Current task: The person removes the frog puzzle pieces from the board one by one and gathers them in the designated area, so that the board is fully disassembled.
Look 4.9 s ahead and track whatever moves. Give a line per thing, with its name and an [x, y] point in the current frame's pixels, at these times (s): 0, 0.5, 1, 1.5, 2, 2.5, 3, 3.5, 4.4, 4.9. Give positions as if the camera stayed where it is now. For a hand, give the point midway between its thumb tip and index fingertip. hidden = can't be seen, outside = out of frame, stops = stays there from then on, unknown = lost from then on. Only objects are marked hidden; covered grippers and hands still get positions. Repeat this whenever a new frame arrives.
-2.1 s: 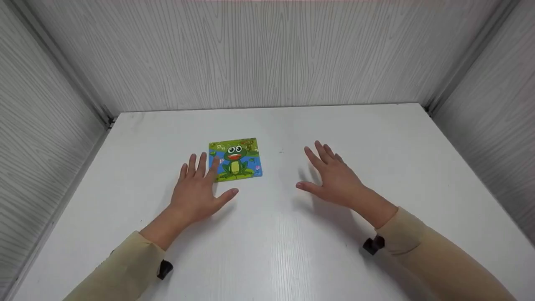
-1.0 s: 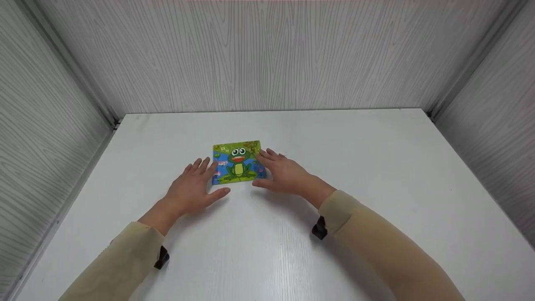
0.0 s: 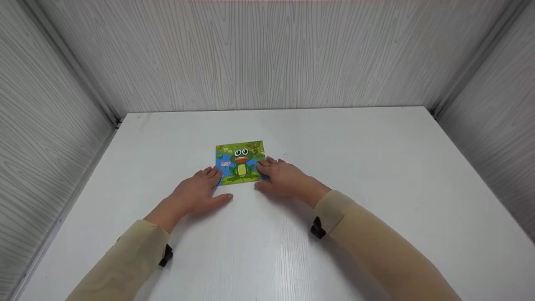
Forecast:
frog puzzle board: [242, 163] [250, 168] [260, 174] [270, 182] [278, 189] [284, 199] [287, 205] [289, 209] stops
green and blue corner puzzle piece: [227, 151] [235, 155] [244, 160] [255, 167] [262, 174] [268, 183] [270, 188] stops
frog eyes puzzle piece: [241, 150] [249, 155] [260, 160] [270, 168] [278, 175] [284, 183] [286, 188] [288, 192] stops
green and brown corner puzzle piece: [256, 149] [264, 154] [275, 159] [286, 167] [294, 175] [300, 182] [303, 187] [305, 191] [306, 195] [306, 195]
left hand: [223, 179] [231, 184] [241, 191] [250, 201] [257, 209] [262, 220] [264, 228] [266, 232] [267, 223] [265, 219]
right hand: [253, 171] [262, 176] [274, 184] [284, 194] [293, 204] [301, 214] [305, 221] [306, 227] [294, 196] [275, 176]

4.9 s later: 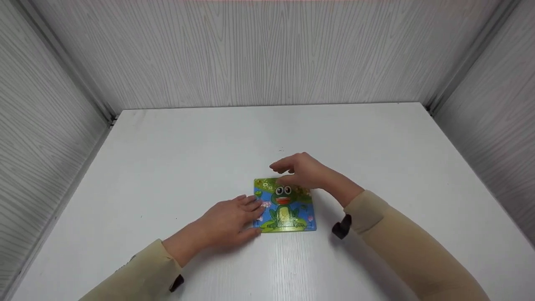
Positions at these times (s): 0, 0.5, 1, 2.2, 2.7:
right hand: [270, 172] [263, 180] stops

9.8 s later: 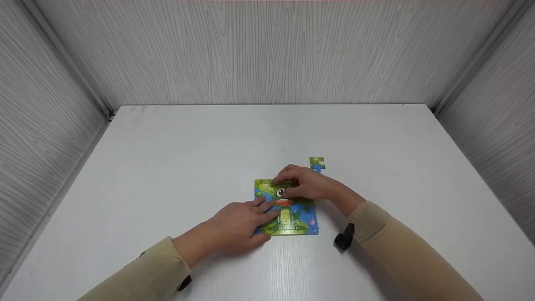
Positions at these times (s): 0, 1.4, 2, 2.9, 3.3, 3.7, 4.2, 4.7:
frog eyes puzzle piece: [283, 190] [282, 190] [283, 190] [283, 189] [283, 188] [281, 187] [280, 177] [293, 162]
right hand: [273, 186] [273, 188] [273, 187] [273, 185] [273, 184] [274, 180] [274, 171] [288, 158]

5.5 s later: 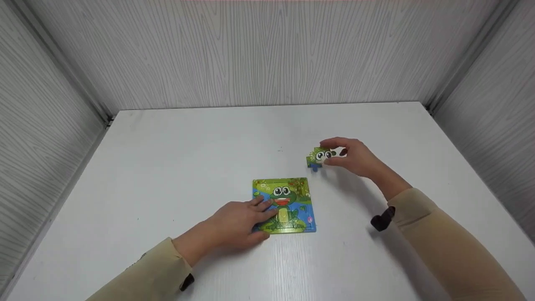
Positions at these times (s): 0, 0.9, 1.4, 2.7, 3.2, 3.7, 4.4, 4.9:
frog eyes puzzle piece: [324, 155] [336, 159] stops
left hand: [270, 218] [270, 217] [270, 218] [270, 218] [277, 217] [284, 215] unknown
right hand: [318, 149] [333, 154] [333, 155] [289, 187] [289, 194] stops

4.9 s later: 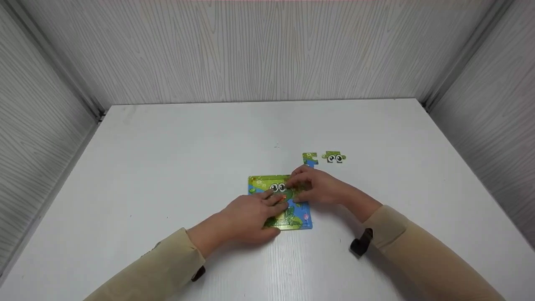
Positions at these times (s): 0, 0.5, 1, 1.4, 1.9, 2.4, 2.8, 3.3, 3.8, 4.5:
green and brown corner puzzle piece: [296, 188] [295, 189] [297, 187] [297, 187] [297, 186] [296, 187] [296, 186] [296, 184] [296, 186] [304, 179]
right hand: [286, 191] [286, 194] [285, 191] [285, 192] [284, 190] [283, 191] [284, 192] [287, 183] [286, 184] [303, 173]

